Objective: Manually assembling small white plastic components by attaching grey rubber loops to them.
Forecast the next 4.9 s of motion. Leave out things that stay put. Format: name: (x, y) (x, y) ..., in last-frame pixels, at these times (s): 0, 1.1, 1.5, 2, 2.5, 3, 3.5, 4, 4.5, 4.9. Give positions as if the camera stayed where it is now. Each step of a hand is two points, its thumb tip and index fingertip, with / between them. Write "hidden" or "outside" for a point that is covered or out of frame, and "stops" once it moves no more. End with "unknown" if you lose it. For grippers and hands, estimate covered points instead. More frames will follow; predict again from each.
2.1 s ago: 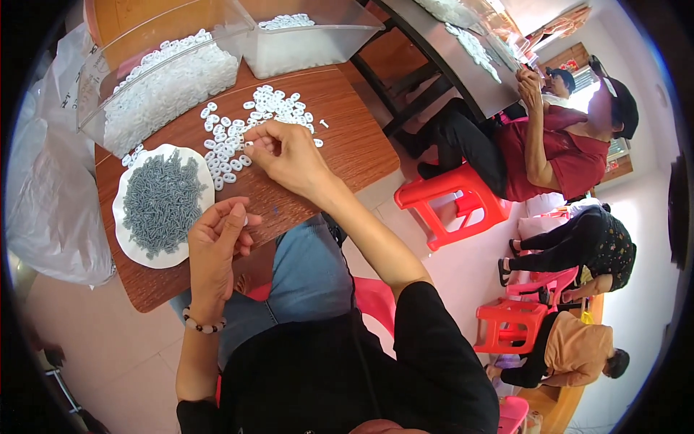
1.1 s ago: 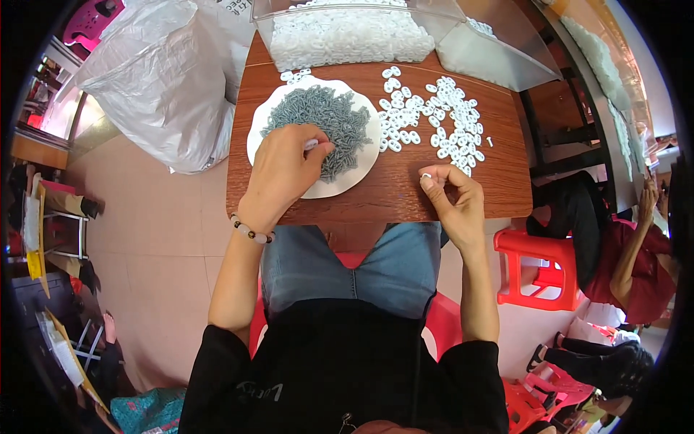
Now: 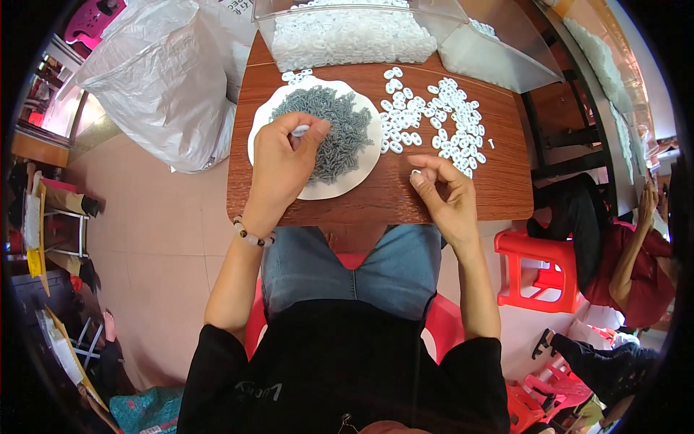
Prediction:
white oval plastic piece: (300, 130) (320, 140) (314, 137) (363, 172) (374, 185) (379, 189) (378, 188) (381, 193) stops
white two-hole plastic piece: (416, 173) (374, 154) (358, 147) (408, 174) (404, 197) (411, 194) (418, 192) (418, 200) (414, 202) (412, 202)
small grey pin: hidden hidden hidden (392, 176) (401, 191) (405, 191) (410, 190) hidden hidden hidden
left hand: (326, 132)/(319, 134) (343, 130)/(344, 138) (334, 125)/(337, 134) (389, 168)/(382, 178) (399, 183)/(393, 191) (406, 189)/(399, 194) (404, 187)/(402, 190) (408, 194)/(404, 197) stops
right hand: (416, 177)/(411, 171) (353, 146)/(352, 146) (357, 153)/(357, 141) (413, 175)/(405, 161) (410, 198)/(410, 190) (414, 198)/(415, 194) (423, 197)/(422, 185) (425, 201)/(424, 194) (421, 203)/(419, 196) (419, 202)/(417, 197)

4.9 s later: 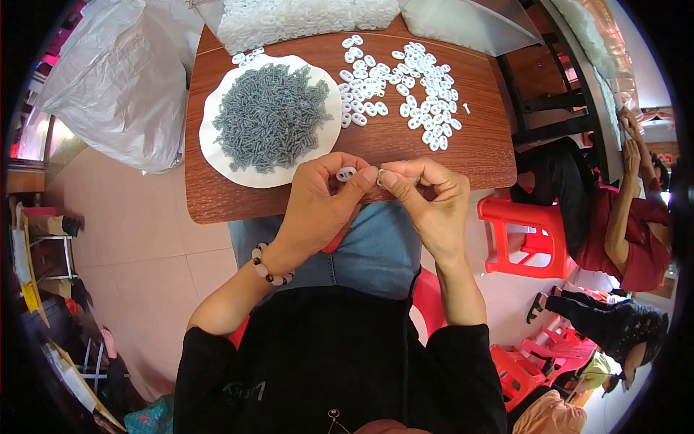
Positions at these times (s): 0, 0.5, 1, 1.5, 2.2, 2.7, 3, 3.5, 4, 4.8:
white oval plastic piece: (346, 174) (345, 174) (346, 171) (348, 175) (344, 174) (346, 178) (348, 178) (372, 165) (382, 176) (379, 177)
white two-hole plastic piece: (381, 178) (379, 178) (388, 172) (386, 175) (381, 176) (379, 179) (387, 174) (403, 172) (401, 177) (401, 168)
small grey pin: hidden hidden (379, 168) (380, 174) (380, 172) (381, 171) (381, 170) (393, 168) (393, 172) (395, 161)
left hand: (376, 172)/(371, 176) (375, 169)/(372, 175) (364, 160)/(374, 175) (374, 170)/(376, 178) (373, 169)/(374, 174) (374, 169)/(376, 175) (371, 167)/(377, 177) (369, 167)/(380, 156) (379, 177)/(390, 164) (375, 178)/(375, 166)
right hand: (388, 177)/(386, 172) (385, 175)/(383, 170) (396, 170)/(392, 163) (396, 175)/(393, 164) (390, 172)/(386, 177) (386, 176)/(382, 183) (396, 170)/(391, 175) (412, 170)/(407, 175) (413, 171)/(404, 181) (416, 162)/(403, 174)

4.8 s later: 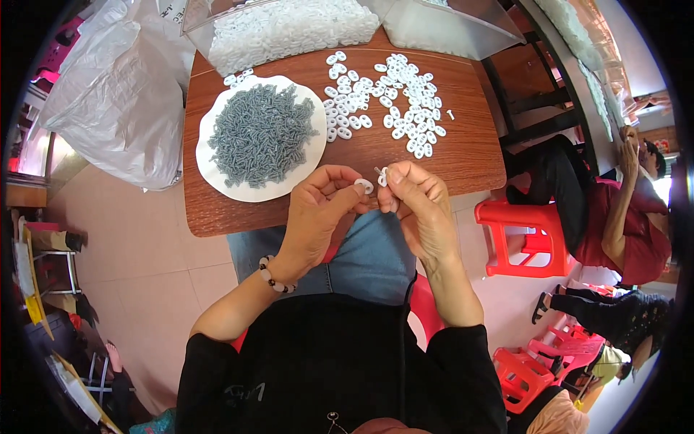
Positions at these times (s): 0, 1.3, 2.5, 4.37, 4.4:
white two-hole plastic piece: (383, 177) (394, 167) (381, 191) (387, 196) (387, 196)
small grey pin: (377, 170) (390, 160) (373, 185) (385, 191) (385, 192)
left hand: (360, 188)/(361, 177) (368, 194)/(372, 184) (347, 177)/(360, 171) (367, 193)/(373, 184) (369, 194)/(375, 185)
right hand: (397, 170)/(386, 183) (406, 163)/(394, 173) (388, 186)/(390, 196) (391, 199)/(397, 190) (392, 200)/(399, 190)

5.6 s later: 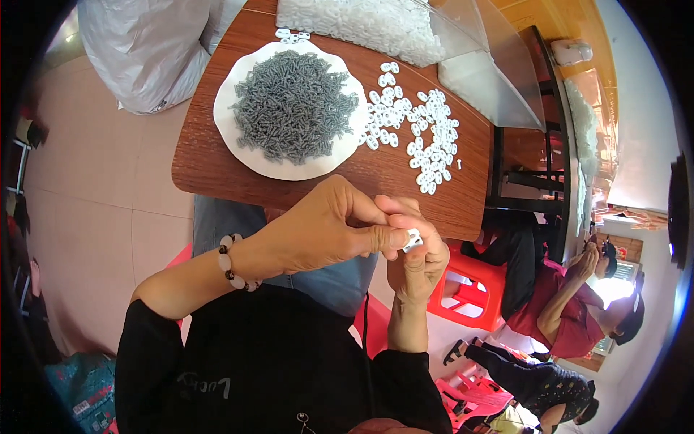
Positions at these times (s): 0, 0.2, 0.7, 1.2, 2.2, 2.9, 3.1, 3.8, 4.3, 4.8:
white oval plastic piece: (412, 235) (410, 234) (404, 224) (401, 219) (403, 222) (405, 222) (403, 214) (545, 86) hidden hidden
white two-hole plastic piece: (413, 244) (411, 246) (406, 235) (401, 229) (403, 230) (406, 225) (404, 219) hidden hidden hidden
left hand: (405, 237)/(389, 255) (403, 236)/(385, 253) (397, 226)/(388, 240) (393, 219)/(379, 240) (396, 224)/(395, 236) (396, 226)/(397, 235) (395, 217)/(398, 226) (540, 89)/(521, 80) (508, 70)/(482, 52) (371, 236)/(369, 238)
right hand: (422, 256)/(384, 215) (419, 263)/(389, 214) (413, 250)/(389, 201) (409, 237)/(388, 198) (404, 239)/(390, 203) (405, 232)/(387, 206) (411, 229)/(390, 197) (478, 217)/(452, 200) (493, 209)/(469, 194) (410, 133)/(411, 125)

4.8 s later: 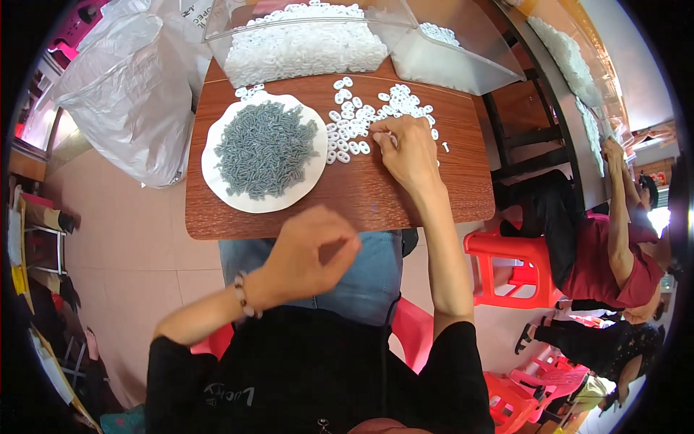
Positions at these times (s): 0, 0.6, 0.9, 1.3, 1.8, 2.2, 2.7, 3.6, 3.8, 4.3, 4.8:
small grey pin: hidden hidden hidden hidden hidden hidden hidden (285, 148) (279, 161) hidden hidden
left hand: (353, 242)/(353, 243) (327, 252)/(331, 252) (325, 255)/(326, 255) (299, 228)/(295, 223) (270, 181)/(266, 166) (272, 161)/(269, 159) (279, 159)/(275, 151) (275, 145)/(283, 146) (274, 151)/(281, 149) (279, 153)/(279, 147) (274, 170)/(271, 165)
right hand: (382, 135)/(381, 127) (367, 133)/(371, 129) (367, 135)/(371, 131) (370, 133)/(376, 130) (384, 183)/(388, 184) (373, 190)/(377, 189) (359, 192)/(364, 192) (299, 160)/(299, 156) (287, 165)/(288, 160) (290, 159)/(290, 174) (294, 163)/(294, 179)

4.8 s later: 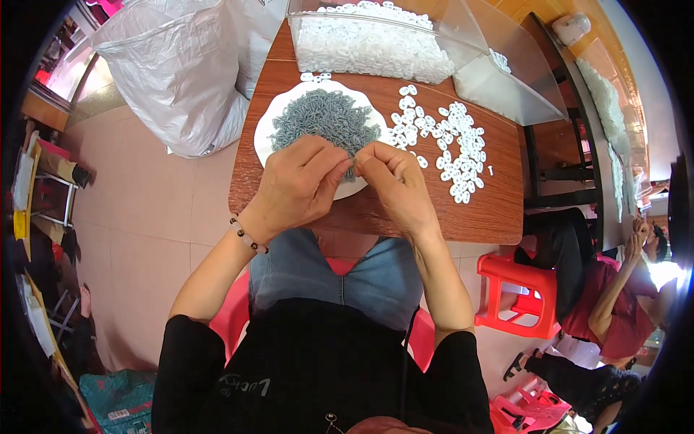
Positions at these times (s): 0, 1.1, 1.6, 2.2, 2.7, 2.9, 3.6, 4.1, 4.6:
left hand: (342, 164)/(342, 158) (369, 183)/(368, 208) (386, 212)/(390, 227) (383, 228)/(387, 243) (357, 215)/(360, 222) (356, 215)/(357, 222) (344, 207)/(347, 212) (342, 206)/(347, 210) (356, 214)/(356, 216)
right hand: (362, 161)/(358, 177) (378, 198)/(381, 186) (398, 230)/(406, 221) (400, 239)/(404, 234) (399, 225)/(405, 206) (402, 224)/(404, 217) (394, 224)/(397, 224) (398, 223)/(396, 225) (395, 229)/(394, 234)

